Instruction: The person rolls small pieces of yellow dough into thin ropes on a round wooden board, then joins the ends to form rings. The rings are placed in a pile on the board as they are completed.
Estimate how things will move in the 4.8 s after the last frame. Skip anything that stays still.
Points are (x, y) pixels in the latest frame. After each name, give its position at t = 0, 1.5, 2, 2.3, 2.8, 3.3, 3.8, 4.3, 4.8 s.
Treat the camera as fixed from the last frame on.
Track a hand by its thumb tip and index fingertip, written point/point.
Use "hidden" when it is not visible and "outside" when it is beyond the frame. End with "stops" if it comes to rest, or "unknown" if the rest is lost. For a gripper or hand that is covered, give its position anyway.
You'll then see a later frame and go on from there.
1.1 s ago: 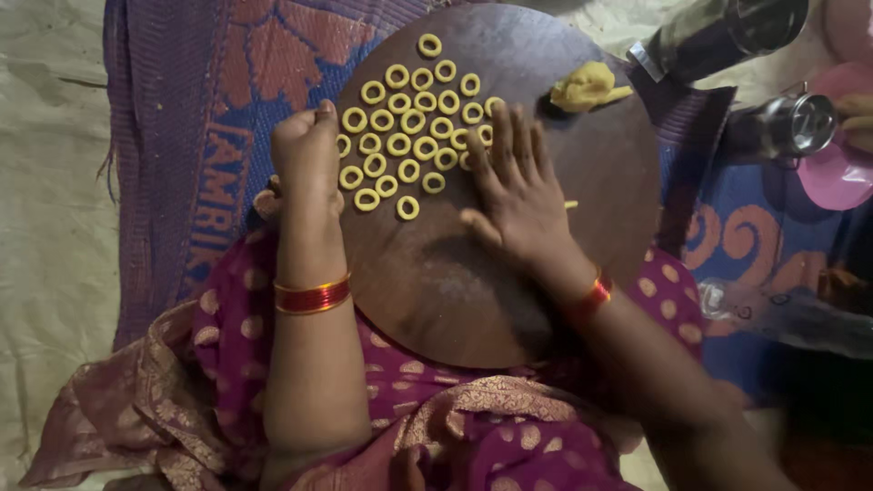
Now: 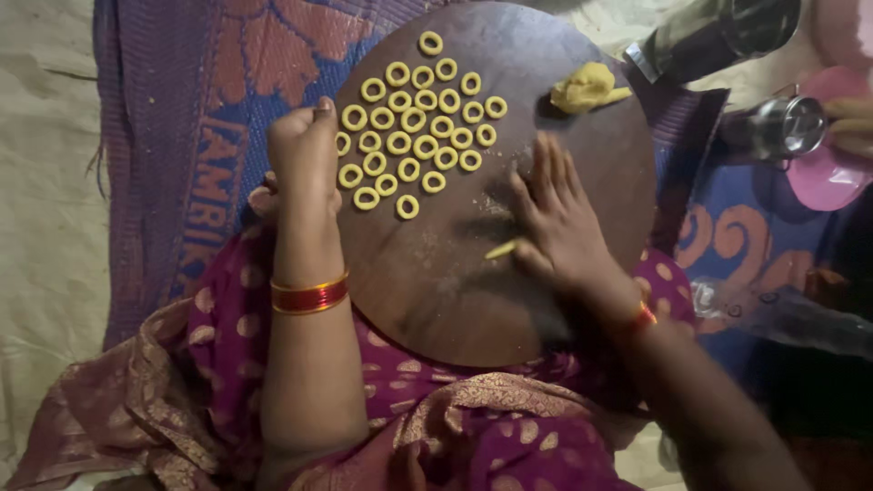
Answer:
thin yellow dough rope: (524, 241) (522, 237) (517, 277) (521, 261) (531, 283) (517, 242) (534, 277) (528, 233) (536, 279)
left hand: (325, 98)/(329, 144) (326, 98)/(332, 141) (324, 104)/(342, 117) (329, 107)/(343, 117) (326, 111)/(333, 119) (325, 109)/(343, 119) stops
right hand: (512, 241)/(511, 166) (440, 252)/(452, 164) (503, 338)/(499, 255) (496, 254)/(504, 177) (542, 314)/(535, 238) (506, 228)/(504, 156) (564, 297)/(557, 229) (474, 230)/(475, 157) (509, 339)/(498, 263)

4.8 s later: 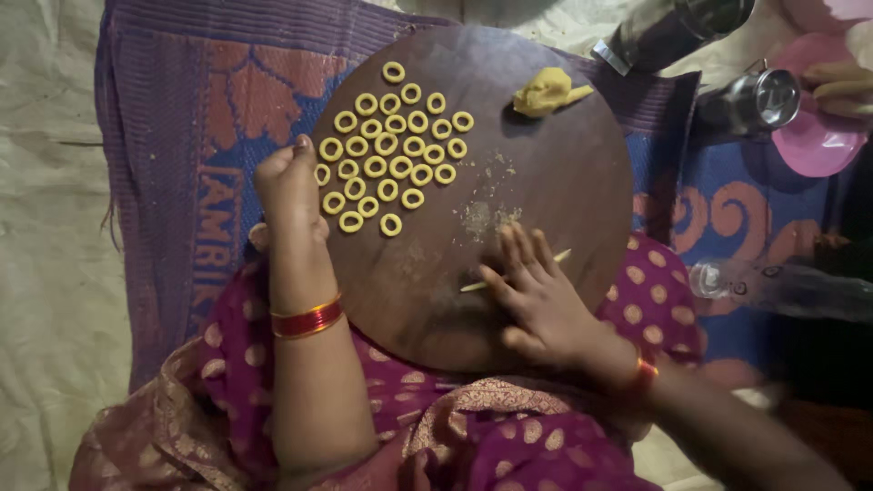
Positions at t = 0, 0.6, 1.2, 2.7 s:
thin yellow dough rope: (516, 273) (508, 229) (515, 249) (513, 264)
right hand: (495, 333)/(478, 261) (444, 232)/(438, 159) (435, 292)/(424, 222) (491, 316)/(482, 245)

